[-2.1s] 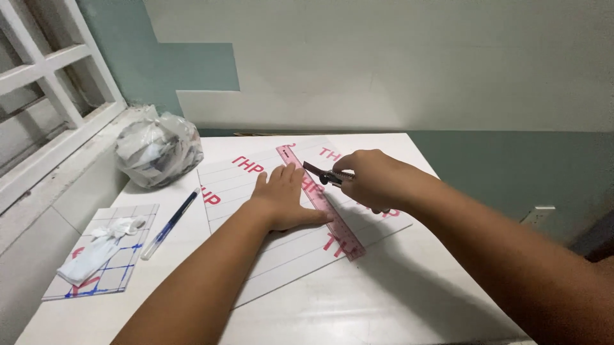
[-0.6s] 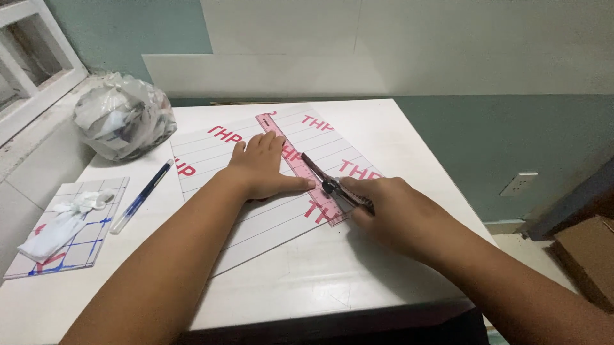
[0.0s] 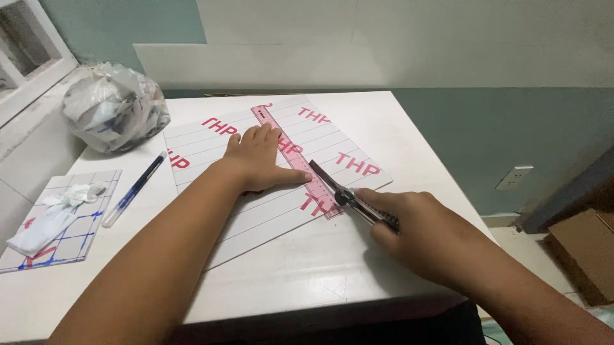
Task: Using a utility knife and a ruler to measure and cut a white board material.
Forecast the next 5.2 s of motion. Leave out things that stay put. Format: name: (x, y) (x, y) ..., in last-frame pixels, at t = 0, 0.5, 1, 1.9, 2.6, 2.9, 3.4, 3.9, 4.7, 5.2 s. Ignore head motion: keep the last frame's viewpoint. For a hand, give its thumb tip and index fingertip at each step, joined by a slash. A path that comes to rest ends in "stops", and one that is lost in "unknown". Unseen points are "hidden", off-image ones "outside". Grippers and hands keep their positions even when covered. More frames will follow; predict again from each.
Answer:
metal utility knife: (353, 200) (356, 206) (356, 206) (381, 242) (401, 259) (408, 248) (338, 185) (329, 182) (358, 216) (377, 238)
left hand: (311, 178)/(278, 129) (310, 179)/(282, 152) (321, 192)/(284, 169) (323, 197)/(284, 169) (324, 196)/(287, 162) (323, 195)/(287, 170) (324, 196)/(287, 159) stops
right hand: (383, 227)/(357, 195) (383, 238)/(357, 201) (382, 241)/(361, 202) (411, 284)/(385, 235) (438, 314)/(408, 253) (452, 297)/(417, 239) (361, 209)/(342, 183) (348, 205)/(334, 177) (388, 248)/(361, 208) (412, 280)/(384, 231)

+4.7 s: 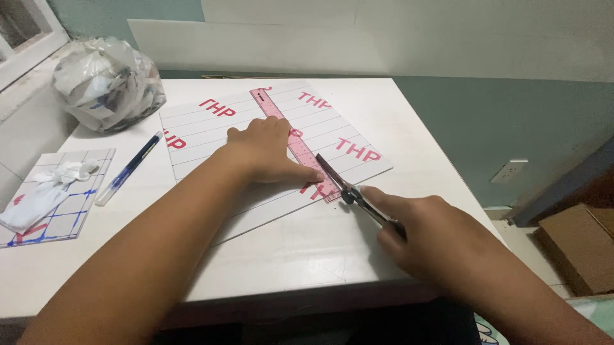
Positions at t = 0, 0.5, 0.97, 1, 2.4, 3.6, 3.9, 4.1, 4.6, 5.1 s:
metal utility knife: (359, 199) (377, 222) (392, 238) (393, 240) (326, 158) (365, 209) (375, 220) (381, 226) (392, 240) (399, 211)
right hand: (388, 231)/(361, 192) (411, 262)/(384, 215) (427, 290)/(399, 230) (428, 291)/(401, 232) (336, 171)/(337, 185) (398, 245)/(369, 201) (405, 264)/(377, 211) (409, 271)/(383, 218) (424, 294)/(396, 234) (439, 250)/(404, 199)

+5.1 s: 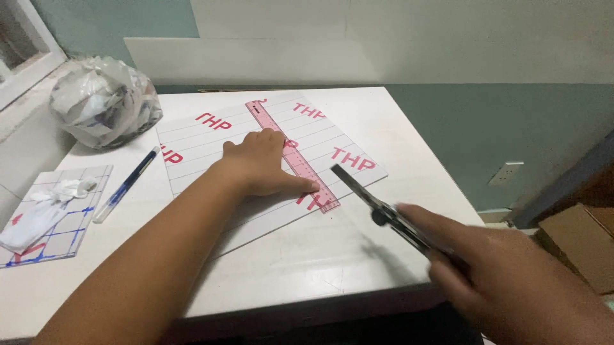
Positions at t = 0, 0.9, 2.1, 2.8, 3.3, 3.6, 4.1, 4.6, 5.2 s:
metal utility knife: (395, 219) (315, 160) (339, 193) (358, 214) (374, 231) (384, 243) (437, 155) (344, 116) (361, 109)
right hand: (436, 258)/(401, 208) (333, 173)/(330, 189) (365, 215)/(340, 190) (389, 248)/(358, 208) (405, 273)/(374, 223) (421, 293)/(386, 234) (465, 197)/(456, 104) (318, 162)/(341, 151) (331, 153)/(361, 138)

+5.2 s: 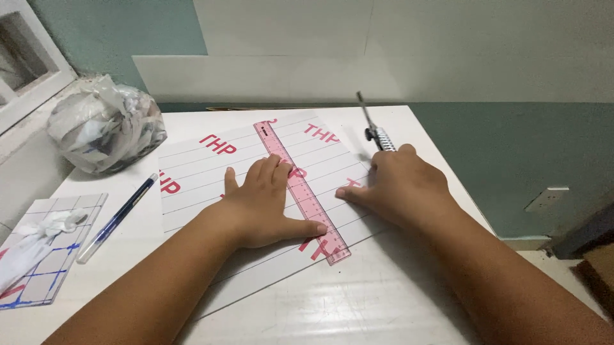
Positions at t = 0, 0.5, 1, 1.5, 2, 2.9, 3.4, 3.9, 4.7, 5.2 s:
metal utility knife: (380, 138) (378, 138) (332, 160) (316, 177) (307, 168) (336, 214) (338, 224) (338, 225) (356, 249) (372, 268)
right hand: (343, 189)/(380, 169) (349, 190)/(374, 173) (333, 183)/(325, 128) (340, 205)/(331, 176) (331, 194)/(319, 162) (359, 253)/(348, 209) (359, 257)/(343, 224) (368, 256)/(350, 226) (390, 291)/(366, 258) (403, 323)/(384, 280)

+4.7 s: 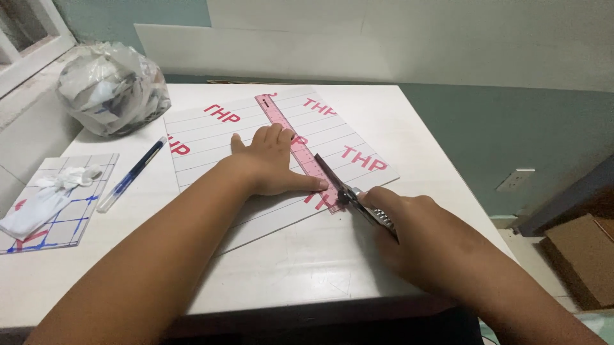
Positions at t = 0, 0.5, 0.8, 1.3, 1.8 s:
metal utility knife: (355, 200) (369, 216) (373, 222) (379, 231) (393, 246)
right hand: (385, 231)/(363, 210) (395, 258)/(378, 227) (401, 265)/(377, 229) (412, 279)/(387, 238) (427, 299)/(404, 254)

